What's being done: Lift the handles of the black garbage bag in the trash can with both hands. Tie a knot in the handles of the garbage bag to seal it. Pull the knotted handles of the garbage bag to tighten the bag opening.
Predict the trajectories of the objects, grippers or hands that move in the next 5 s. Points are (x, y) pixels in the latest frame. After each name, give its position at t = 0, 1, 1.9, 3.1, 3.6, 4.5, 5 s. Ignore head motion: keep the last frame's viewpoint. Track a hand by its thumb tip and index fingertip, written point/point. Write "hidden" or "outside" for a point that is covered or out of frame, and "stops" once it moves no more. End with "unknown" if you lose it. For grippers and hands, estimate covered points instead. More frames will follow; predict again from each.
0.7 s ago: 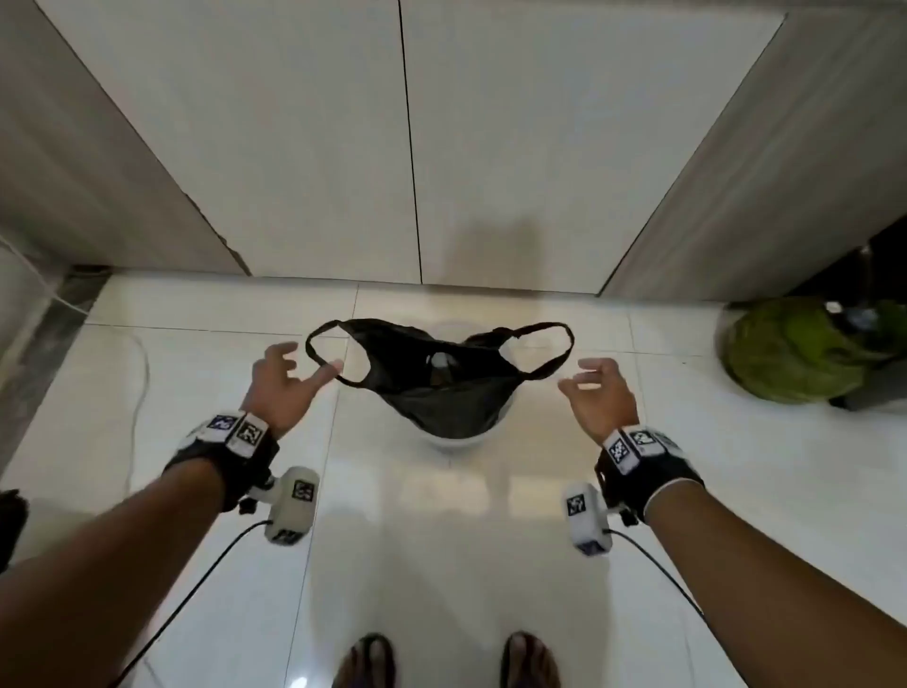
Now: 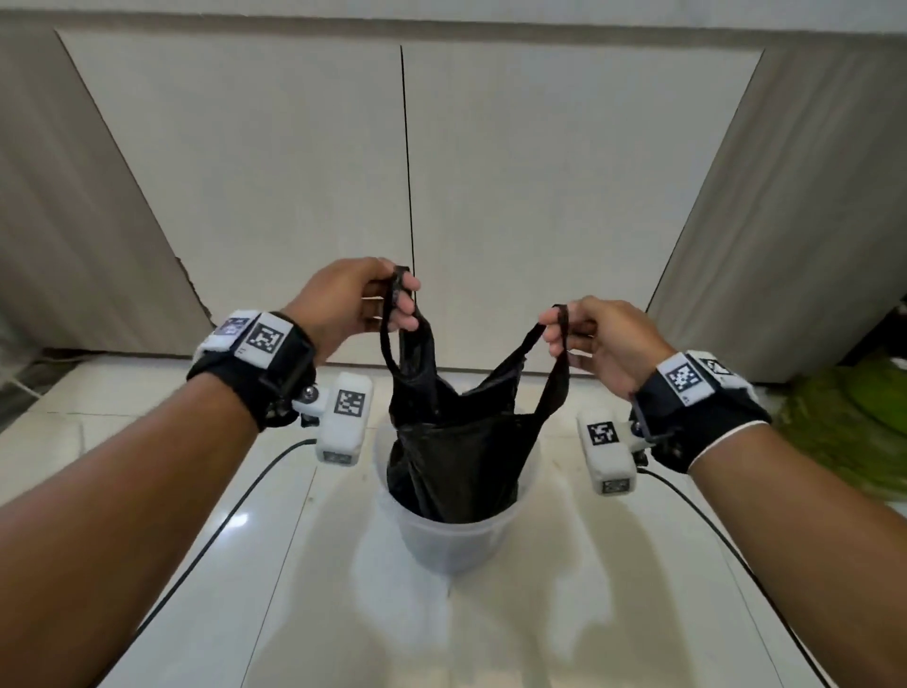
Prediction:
black garbage bag: (459, 447) (459, 451) (448, 459) (446, 453) (444, 458) (454, 470) (445, 466)
left hand: (388, 271)/(414, 291) (469, 314)/(481, 333) (332, 353)/(299, 370) (404, 371)/(378, 396) (363, 368)/(401, 379) (463, 373)/(469, 333) (441, 365)/(447, 369)
right hand: (570, 323)/(541, 324) (488, 328)/(491, 332) (615, 357)/(615, 368) (543, 382)/(549, 310) (581, 379)/(573, 409) (430, 411)/(434, 365) (456, 382)/(473, 375)

